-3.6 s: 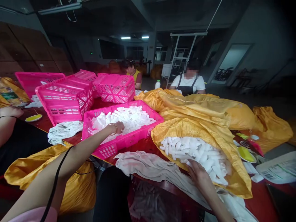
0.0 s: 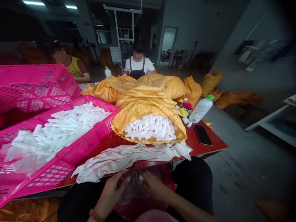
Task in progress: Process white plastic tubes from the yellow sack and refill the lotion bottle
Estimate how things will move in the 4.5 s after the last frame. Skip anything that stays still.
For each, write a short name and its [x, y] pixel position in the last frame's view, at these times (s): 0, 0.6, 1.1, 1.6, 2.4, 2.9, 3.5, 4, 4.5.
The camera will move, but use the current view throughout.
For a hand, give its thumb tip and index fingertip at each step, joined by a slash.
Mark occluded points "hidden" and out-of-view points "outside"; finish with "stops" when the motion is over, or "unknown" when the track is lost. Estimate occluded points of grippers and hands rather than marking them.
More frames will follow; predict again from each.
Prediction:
white plastic tube insert: hidden hidden hidden [122, 171] [129, 173] [137, 174] [136, 181] hidden hidden
white plastic tube: hidden hidden [154, 143] [139, 170] [135, 173] [143, 176] [139, 182] hidden hidden
left hand: [131, 181]/[132, 175] [48, 144]/[53, 143] [65, 138]/[59, 139] [125, 173]/[125, 165] [130, 172]/[129, 181] [136, 176]/[138, 184] [139, 185]/[139, 196] [129, 178]/[131, 169] [53, 139]/[56, 139]
right hand: [144, 189]/[140, 183] [153, 136]/[149, 134] [155, 136]/[154, 136] [133, 177]/[132, 176] [141, 173]/[136, 166] [140, 180]/[138, 181] [140, 188]/[138, 186] [145, 196]/[141, 181] [143, 136]/[139, 133]

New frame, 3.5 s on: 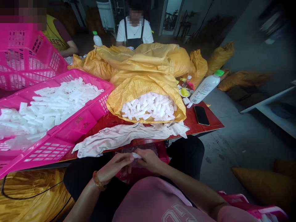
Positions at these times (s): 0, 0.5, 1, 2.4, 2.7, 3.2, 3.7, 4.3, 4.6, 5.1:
white plastic tube insert: hidden hidden hidden [115, 150] [121, 153] [127, 148] [132, 153] hidden hidden hidden
left hand: [136, 159]/[136, 167] [127, 153]/[128, 145] [37, 117]/[42, 117] [122, 150]/[121, 146] [124, 151]/[126, 147] [125, 150]/[126, 148] [131, 154]/[131, 164] [94, 148]/[100, 142] [39, 120]/[44, 118] [41, 109]/[45, 108]
right hand: [138, 160]/[136, 159] [143, 166]/[138, 154] [140, 115]/[137, 113] [132, 153]/[130, 150] [133, 154]/[129, 151] [131, 159]/[130, 160] [135, 162]/[134, 163] [144, 162]/[138, 154] [141, 120]/[140, 117] [144, 115]/[145, 114]

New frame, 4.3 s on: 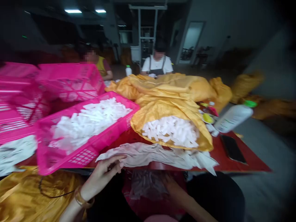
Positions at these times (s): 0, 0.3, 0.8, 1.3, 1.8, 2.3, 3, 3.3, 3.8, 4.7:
white plastic tube insert: hidden hidden [86, 118] [153, 169] [153, 172] hidden hidden hidden hidden hidden
white plastic tube: hidden hidden [168, 137] [163, 169] [159, 177] [154, 181] hidden hidden hidden hidden
white plastic tube insert: hidden hidden hidden hidden hidden hidden hidden hidden [107, 142] [145, 175]
white plastic tube: hidden hidden hidden hidden hidden hidden [169, 135] [173, 153] [157, 164] [155, 176]
left hand: [122, 162]/[125, 156] [87, 128]/[89, 127] [92, 121]/[93, 120] [157, 170]/[157, 165] [150, 175]/[152, 173] [143, 170]/[145, 169] [88, 128]/[85, 128] [92, 130]/[87, 131] [110, 146]/[106, 143] [149, 179]/[151, 171]
right hand: [162, 192]/[155, 179] [161, 141]/[160, 137] [168, 137]/[167, 136] [161, 175]/[158, 172] [156, 184]/[153, 181] [156, 186]/[153, 178] [167, 138]/[167, 136] [172, 151]/[171, 149] [156, 169]/[153, 167] [157, 179]/[154, 175]

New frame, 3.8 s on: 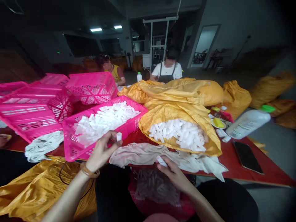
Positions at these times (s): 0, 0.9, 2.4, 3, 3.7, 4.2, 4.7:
white plastic tube insert: [119, 137] [150, 169] [155, 173] [154, 179] [155, 180] hidden hidden
white plastic tube: [161, 162] [160, 173] [159, 175] [159, 188] [157, 183] hidden hidden
left hand: [121, 141]/[118, 138] [153, 173]/[155, 167] [155, 170]/[155, 180] [153, 184]/[155, 187] [156, 195]/[157, 191] [129, 162]/[132, 156] [105, 131]/[100, 133]
right hand: [160, 165]/[158, 164] [161, 175]/[158, 172] [159, 178]/[155, 173] [157, 185]/[161, 189] [160, 191]/[157, 190] [164, 147]/[164, 149] [172, 139]/[173, 136]

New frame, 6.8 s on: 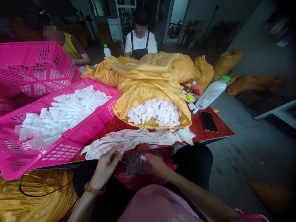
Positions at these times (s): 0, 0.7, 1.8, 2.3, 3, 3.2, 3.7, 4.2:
white plastic tube insert: hidden hidden [124, 157] [127, 155] [130, 157] [132, 161] [130, 161] [135, 164]
white plastic tube: hidden hidden [137, 156] [134, 157] [135, 160] [138, 165] [132, 163] [138, 166]
left hand: [123, 153]/[125, 150] [56, 132]/[64, 128] [132, 155]/[131, 156] [125, 158]/[127, 163] [131, 164]/[132, 164] [131, 171]/[134, 164] [130, 167]/[131, 169] [131, 176]/[137, 164]
right hand: [146, 165]/[143, 159] [144, 121]/[141, 118] [133, 160]/[133, 161] [134, 160]/[132, 158] [135, 166]/[133, 165] [137, 172]/[138, 173] [132, 167]/[134, 168] [142, 169]/[139, 170]

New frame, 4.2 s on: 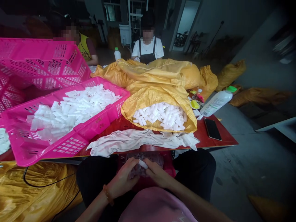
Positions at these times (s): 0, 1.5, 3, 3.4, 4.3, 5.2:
white plastic tube: hidden hidden hidden [149, 120] [145, 153] [146, 154]
left hand: [137, 174]/[143, 162] [138, 171]/[138, 171] [65, 113]/[67, 114] [81, 115]/[77, 117] [142, 157]/[143, 154] [140, 150]/[139, 157]
right hand: [147, 168]/[145, 168] [141, 168]/[140, 168] [143, 123]/[144, 123] [151, 123]/[150, 123] [147, 155]/[145, 153] [144, 158]/[143, 160]

